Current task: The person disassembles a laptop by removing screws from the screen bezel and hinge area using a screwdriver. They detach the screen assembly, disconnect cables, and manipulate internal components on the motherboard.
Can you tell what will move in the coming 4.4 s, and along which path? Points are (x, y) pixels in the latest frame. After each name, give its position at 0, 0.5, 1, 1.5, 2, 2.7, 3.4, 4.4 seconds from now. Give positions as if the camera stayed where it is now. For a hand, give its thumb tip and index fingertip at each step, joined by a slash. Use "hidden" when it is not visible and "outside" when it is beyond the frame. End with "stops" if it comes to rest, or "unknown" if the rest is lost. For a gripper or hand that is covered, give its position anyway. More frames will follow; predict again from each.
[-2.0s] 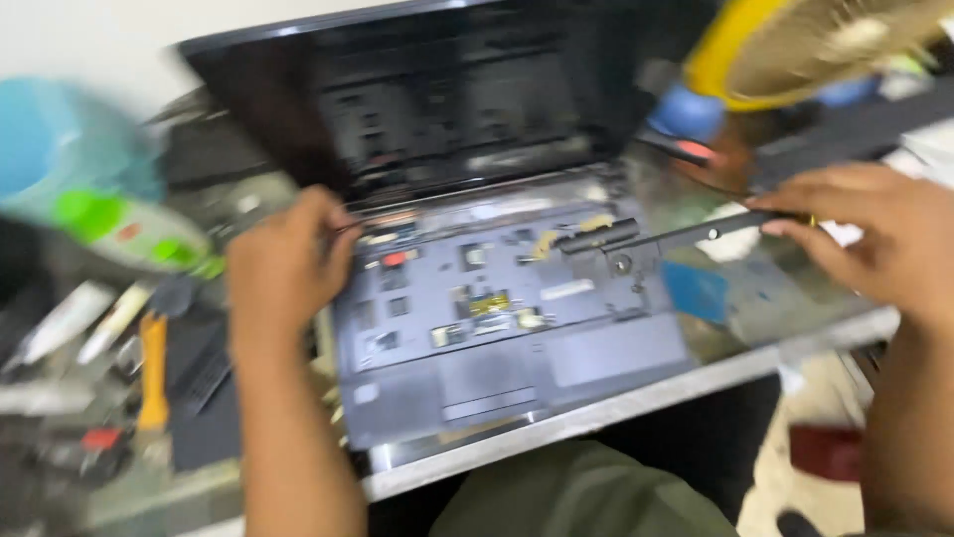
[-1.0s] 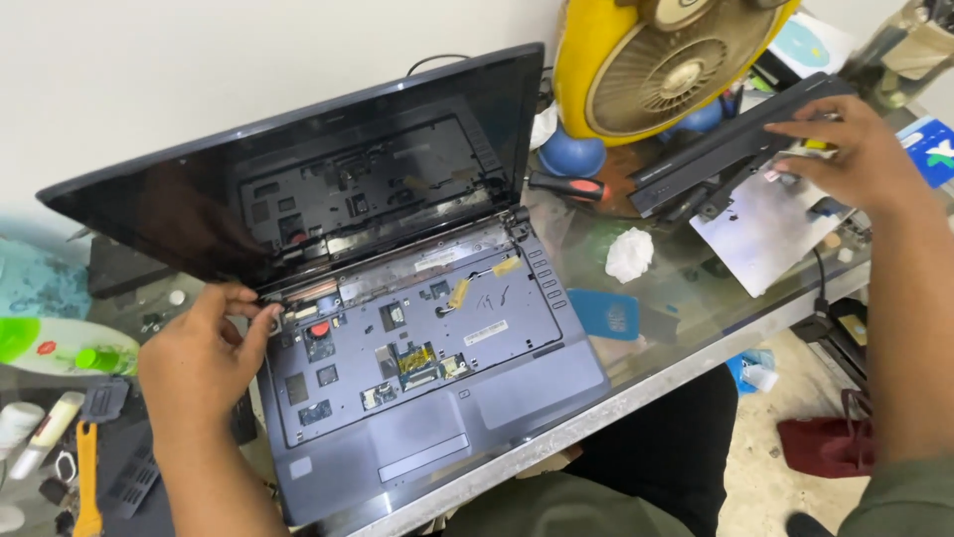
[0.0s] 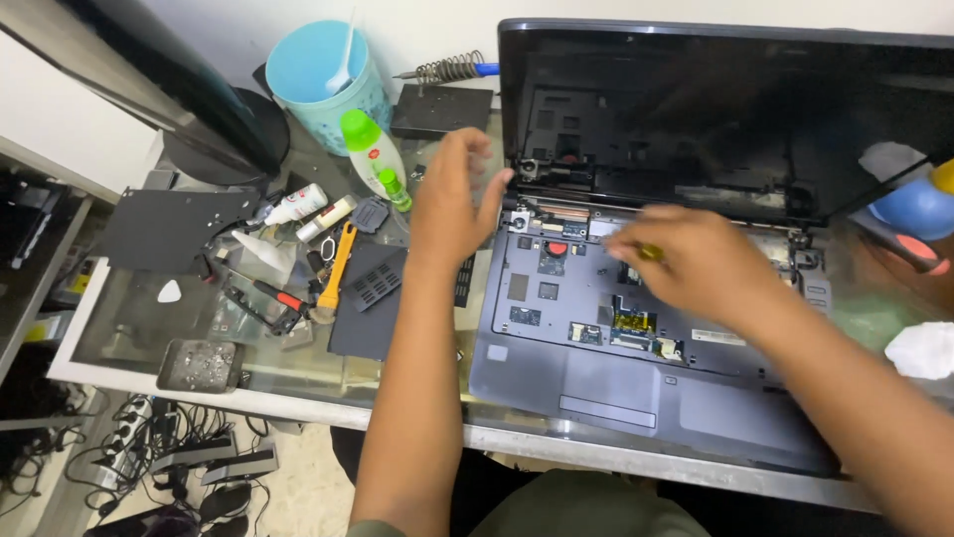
dark Acer laptop: (671, 246) (660, 250) (658, 243) (653, 245) (649, 240) (641, 237) (641, 237) (651, 242)
yellow-handled screwdriver: (647, 252) (564, 219) (546, 212) (555, 219) (555, 207) (554, 218) (564, 219) (547, 215)
left hand: (504, 172)/(486, 147) (517, 198)/(504, 136) (515, 186)/(525, 156) (514, 179)/(525, 159) (514, 180)/(525, 161) (512, 182)/(519, 160) (506, 180)/(517, 165) (500, 200)/(503, 169)
right hand: (624, 251)/(611, 250) (559, 224)/(556, 216) (555, 224)/(550, 208) (563, 224)/(551, 210) (555, 209)/(543, 206) (565, 229)/(556, 208) (576, 228)/(558, 194) (550, 218)/(543, 218)

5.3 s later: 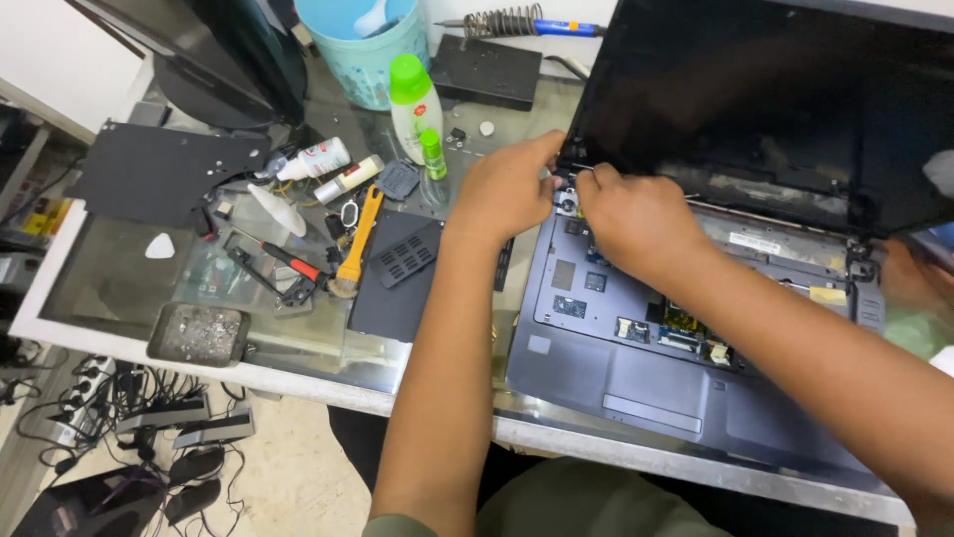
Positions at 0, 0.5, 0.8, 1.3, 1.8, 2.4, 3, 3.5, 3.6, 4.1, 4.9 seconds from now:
dark Acer laptop: (715, 239) (712, 243) (712, 243) (719, 246) (720, 256) (729, 312) (745, 304) (782, 317) (782, 316) (794, 339) (846, 363)
left hand: (555, 183)/(566, 152) (552, 184)/(565, 157) (551, 184)/(563, 160) (590, 148)/(592, 125) (576, 142)/(582, 137) (561, 184)/(548, 201) (578, 202)/(557, 169) (557, 154)/(559, 134) (548, 139)/(553, 118) (863, 504)/(838, 497) (851, 418)/(836, 425)
right hand: (601, 204)/(594, 195) (600, 203)/(593, 198) (601, 205)/(590, 200) (888, 456)/(896, 421) (854, 475)/(876, 439) outside outside outside outside outside outside

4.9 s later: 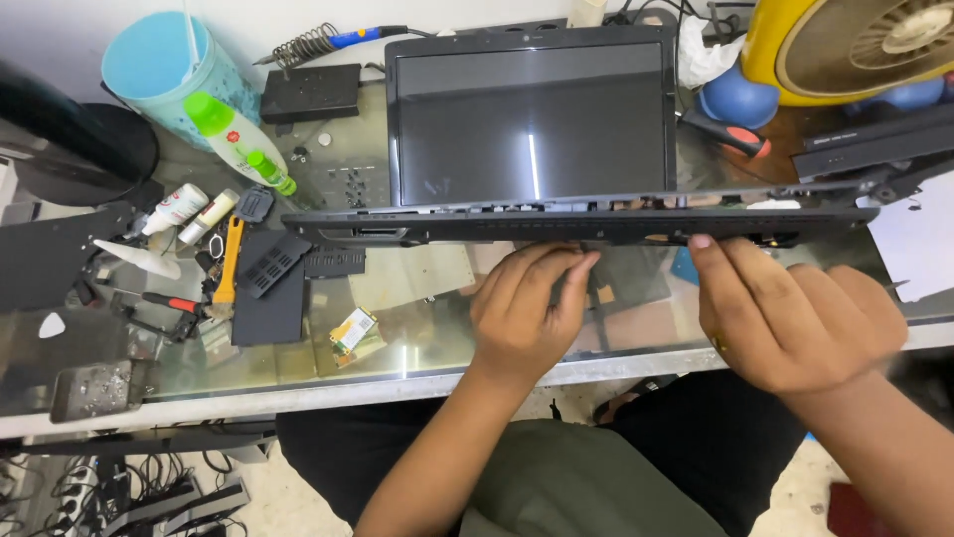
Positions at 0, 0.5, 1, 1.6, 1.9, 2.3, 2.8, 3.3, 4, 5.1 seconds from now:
dark Acer laptop: (559, 206) (551, 212) (547, 214) (549, 210) (551, 208) (555, 202) (517, 245) (553, 235) (549, 233) (548, 223)
yellow-handled screwdriver: (721, 345) (728, 358) (710, 328) (707, 327) (704, 324) (700, 319) (743, 258) (769, 418) (653, 319) (640, 325)
thin white antenna cable: (678, 239) (665, 247) (661, 246) (661, 243) (655, 240) (648, 236) (678, 226) (704, 218) stops
left hand: (586, 250)/(574, 260) (580, 244)/(575, 258) (580, 251)/(563, 259) (572, 241)/(582, 250) (554, 247)/(587, 249) (567, 250)/(592, 246) (574, 247)/(589, 249) stops
right hand: (707, 244)/(704, 242) (704, 259)/(693, 252) (716, 277)/(688, 244) (694, 244)/(675, 240) (689, 246)/(680, 240) (678, 248)/(671, 234) (749, 213)/(686, 196) (801, 476)/(772, 325) (644, 319)/(664, 323) (638, 332)/(653, 335)

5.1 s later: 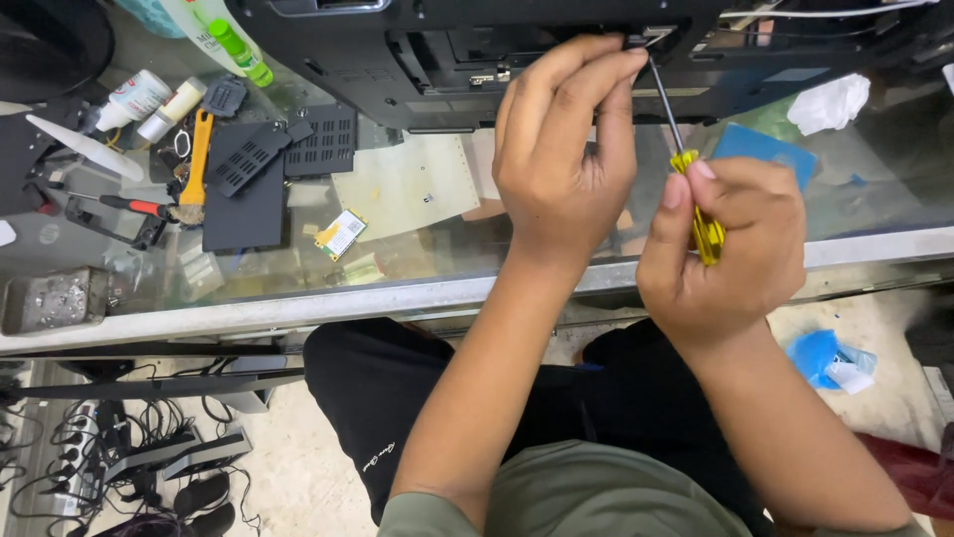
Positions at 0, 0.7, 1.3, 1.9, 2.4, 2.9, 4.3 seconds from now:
dark Acer laptop: (574, 27) (578, 27) (577, 26) (581, 23) (593, 21) (592, 6) (597, 8)
yellow-handled screwdriver: (687, 172) (694, 146) (719, 130) (711, 102) (726, 95) (733, 92) (718, 79)
thin white antenna cable: (783, 13) (783, 13) (783, 13) (783, 13) (783, 13) (778, 10) (653, 61)
left hand: (616, 68)/(636, 58) (615, 67)/(641, 58) (613, 67)/(638, 59) (635, 65)/(638, 58) (644, 63)/(641, 56) (636, 59)/(645, 63) (635, 72)/(630, 75)
right hand: (685, 180)/(703, 185) (686, 153)/(700, 163) (738, 135)/(743, 148) (729, 108)/(735, 105) (744, 106)/(750, 98) (759, 95)/(758, 93) (731, 86)/(746, 86)

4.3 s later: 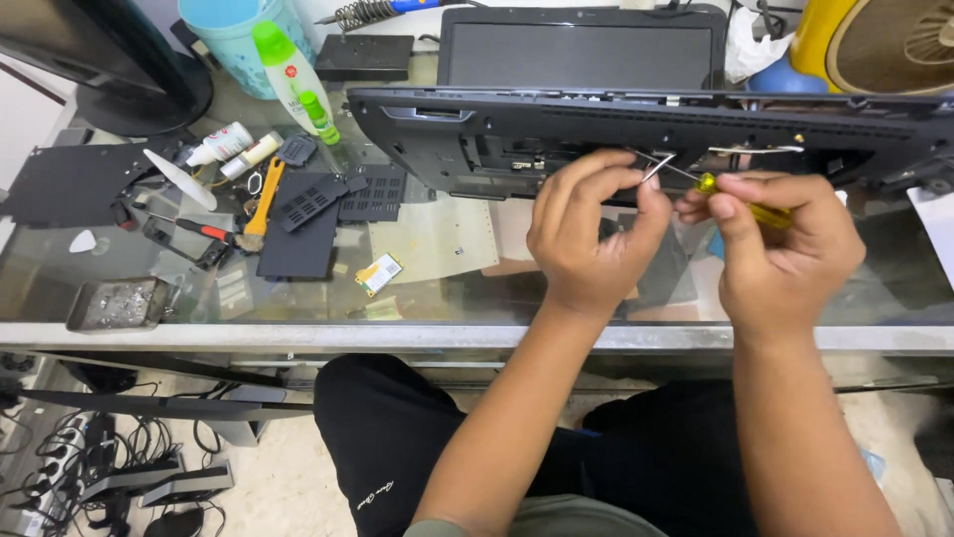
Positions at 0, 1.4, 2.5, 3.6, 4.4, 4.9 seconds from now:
yellow-handled screwdriver: (710, 185) (784, 210) (770, 227) (739, 232) (745, 220) (738, 216)
thin white antenna cable: (659, 166) (643, 168) (705, 155) (640, 180) (657, 158) (647, 166)
left hand: (644, 174)/(639, 176) (629, 185)/(619, 190) (650, 161)/(652, 160) (629, 203)/(613, 226) (657, 177)/(662, 150) (628, 190)/(658, 191)
right hand: (719, 192)/(733, 193) (746, 151)/(758, 147) (746, 173)/(747, 174) (692, 162)/(710, 158) (715, 142)/(718, 153) (718, 145)/(710, 154)

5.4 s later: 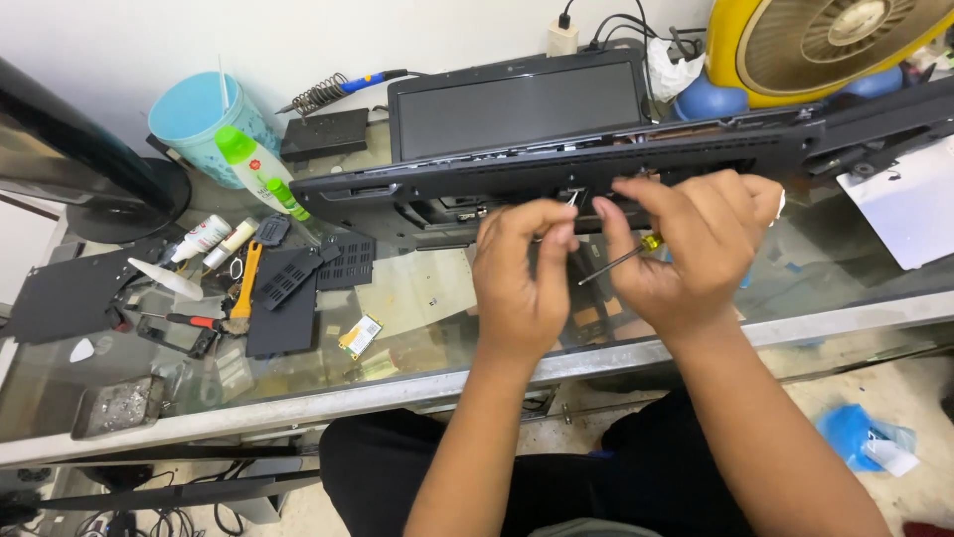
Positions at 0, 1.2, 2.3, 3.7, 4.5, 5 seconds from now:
yellow-handled screwdriver: (648, 243) (632, 269) (609, 277) (637, 332) (617, 248) (591, 265)
thin white antenna cable: (574, 198) (575, 215) (569, 255) (594, 275) (574, 244) (573, 219)
left hand: (561, 230)/(571, 226) (582, 245)/(584, 255) (560, 173)/(542, 166) (595, 240)/(561, 240) (578, 249)/(549, 259) (543, 212)/(482, 202)
right hand: (606, 194)/(619, 194) (594, 217)/(599, 213) (567, 221)/(575, 241) (608, 327)/(612, 328) (581, 218)/(590, 234) (578, 230)/(588, 257)

